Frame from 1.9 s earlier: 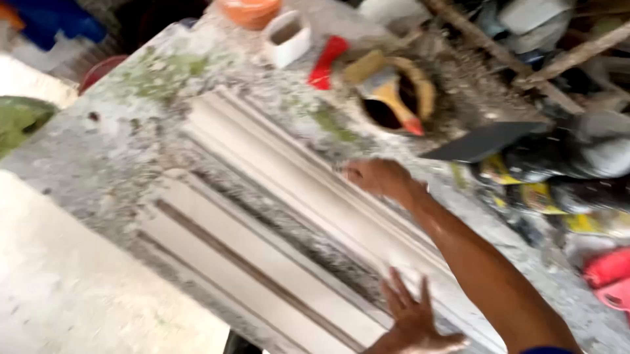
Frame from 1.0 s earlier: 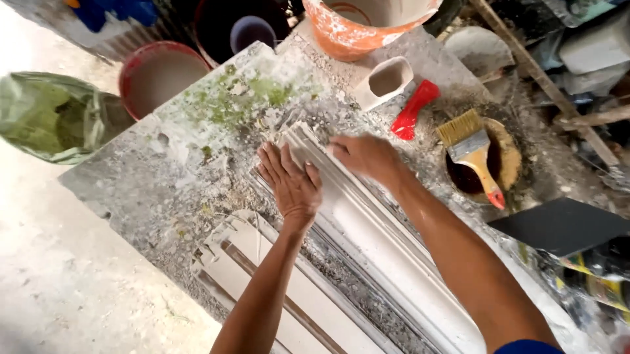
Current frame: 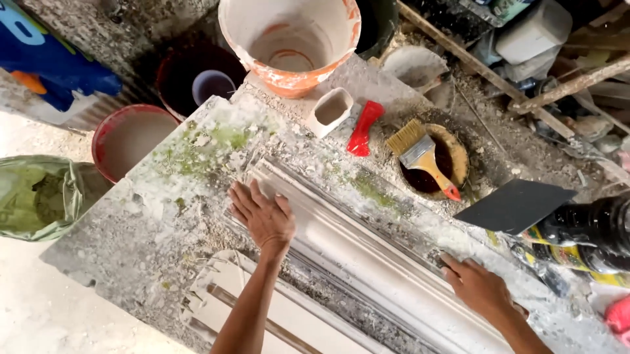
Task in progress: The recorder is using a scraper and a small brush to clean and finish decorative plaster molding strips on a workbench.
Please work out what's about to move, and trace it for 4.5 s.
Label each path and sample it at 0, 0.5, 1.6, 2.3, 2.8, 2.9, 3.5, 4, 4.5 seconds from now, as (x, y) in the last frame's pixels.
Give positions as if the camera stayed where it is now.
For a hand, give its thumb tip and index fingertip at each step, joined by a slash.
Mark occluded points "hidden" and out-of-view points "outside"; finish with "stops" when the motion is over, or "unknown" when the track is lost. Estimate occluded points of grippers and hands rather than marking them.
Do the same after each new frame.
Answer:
metal scraper with red-tipped wooden handle: (472, 281) (303, 157) (290, 269) (109, 316) outside outside (75, 253) (85, 259) (101, 216)
left hand: (276, 189)/(247, 178) (281, 194)/(258, 182) (241, 144)/(254, 125) (156, 213)/(166, 209) (196, 237)/(221, 214) (196, 228)/(209, 220) outside (76, 210)/(89, 205) (108, 218)/(122, 233)
right hand: (447, 271)/(443, 254) (277, 159)/(275, 146) (281, 262)/(293, 243) (99, 305)/(137, 289) outside/(157, 346) outside/(164, 346) (57, 245)/(58, 226) (71, 253)/(81, 261) (95, 205)/(94, 221)

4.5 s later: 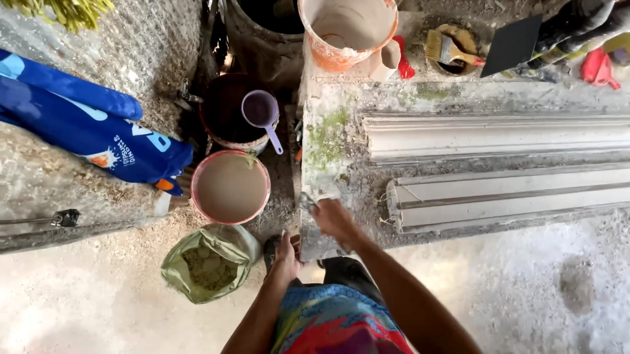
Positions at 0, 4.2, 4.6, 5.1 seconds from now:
metal scraper with red-tipped wooden handle: (321, 216) (417, 335) (405, 244) (370, 195)
left hand: (289, 233)/(301, 237) (351, 154)/(349, 147) (355, 153)/(357, 138) (354, 143)/(360, 137)
right hand: (313, 213)/(318, 223) (423, 326)/(422, 326) (406, 228)/(399, 228) (368, 168)/(363, 177)

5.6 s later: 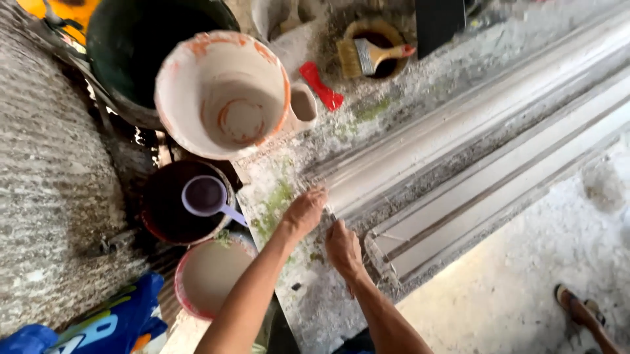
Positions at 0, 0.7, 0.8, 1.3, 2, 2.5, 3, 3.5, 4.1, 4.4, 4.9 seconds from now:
metal scraper with red-tipped wooden handle: (341, 250) (339, 233) (339, 234) (335, 230) (336, 233) (338, 230) (333, 245) (332, 241) (339, 233) (334, 237) (333, 228)
left hand: (318, 200)/(325, 192) (314, 193)/(316, 195) (307, 198)/(306, 195) (309, 196)/(321, 191) (306, 200)/(307, 198) (304, 200)/(316, 196) (313, 227)/(319, 205) (310, 224)/(318, 202) (315, 225)/(319, 202) (314, 223)/(320, 200) (322, 223)/(319, 203)
right hand: (332, 224)/(335, 227) (331, 219)/(332, 223) (330, 219)/(334, 222) (326, 214)/(330, 217) (326, 214)/(328, 225) (326, 218)/(329, 225) (322, 212)/(326, 218) (324, 209)/(325, 217) (325, 207)/(328, 214) stops

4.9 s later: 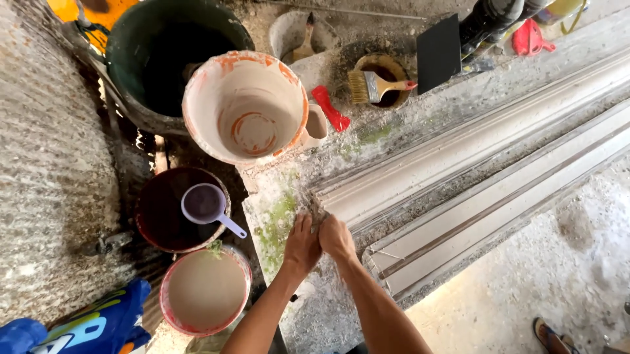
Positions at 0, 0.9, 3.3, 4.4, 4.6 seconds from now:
metal scraper with red-tipped wooden handle: (333, 246) (336, 274) hidden (347, 235) (346, 239)
left hand: (321, 241)/(319, 221) (319, 214)/(312, 213) unknown
right hand: (325, 222)/(326, 228) (337, 243)/(335, 250) (333, 289)/(334, 292) (331, 208)/(332, 219) (332, 214)/(333, 223)

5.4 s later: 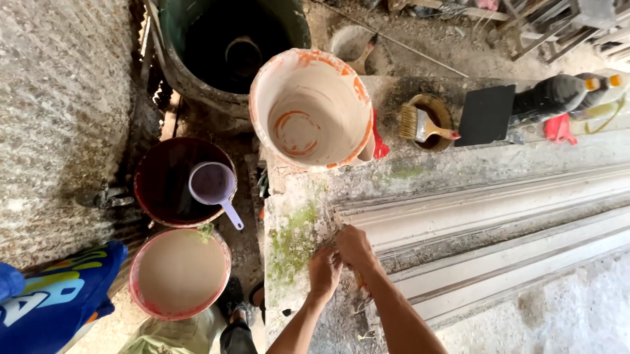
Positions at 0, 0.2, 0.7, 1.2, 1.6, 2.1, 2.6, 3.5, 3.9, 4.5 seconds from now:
metal scraper with red-tipped wooden handle: (354, 262) (354, 267) (358, 250) (361, 247) (363, 302) (341, 285) (337, 253) (319, 253) (300, 279) (310, 245)
left hand: (340, 257)/(342, 257) (339, 256)/(343, 258) (343, 254)/(343, 252) (342, 257)/(344, 252) (344, 242)/(340, 249) (342, 232)/(341, 229) (347, 226)/(335, 226) (353, 219)/(332, 229) (360, 225)/(336, 236) (314, 215)/(307, 204)
right hand: (342, 238)/(341, 249) (344, 236)/(342, 245) (340, 237)/(343, 245) (343, 222)/(346, 223) (359, 274)/(354, 272) (334, 279)/(332, 265) (330, 255)/(327, 237) (307, 254)/(307, 242) (292, 276)/(296, 259) (304, 239)/(300, 227)

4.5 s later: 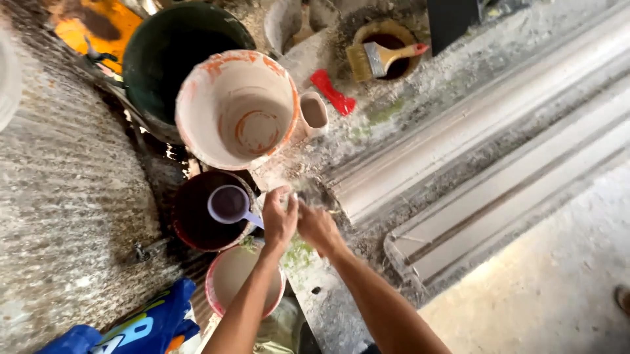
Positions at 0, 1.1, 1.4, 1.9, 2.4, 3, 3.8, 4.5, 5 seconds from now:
metal scraper with red-tipped wooden handle: (311, 224) (368, 280) (363, 259) (410, 236) (431, 191) (375, 219) (379, 225) (392, 199) (388, 217)
left hand: (296, 197)/(288, 190) (336, 212)/(335, 221) (339, 202)/(339, 213) (334, 213)/(335, 220) (332, 220)/(329, 218) stops
right hand: (302, 222)/(297, 212) (360, 249)/(355, 247) (354, 232)/(356, 237) (393, 231)/(386, 217) (419, 204)/(408, 198) (376, 232)/(368, 229) (373, 233)/(361, 228) (388, 205)/(383, 203) (372, 218)/(378, 217)

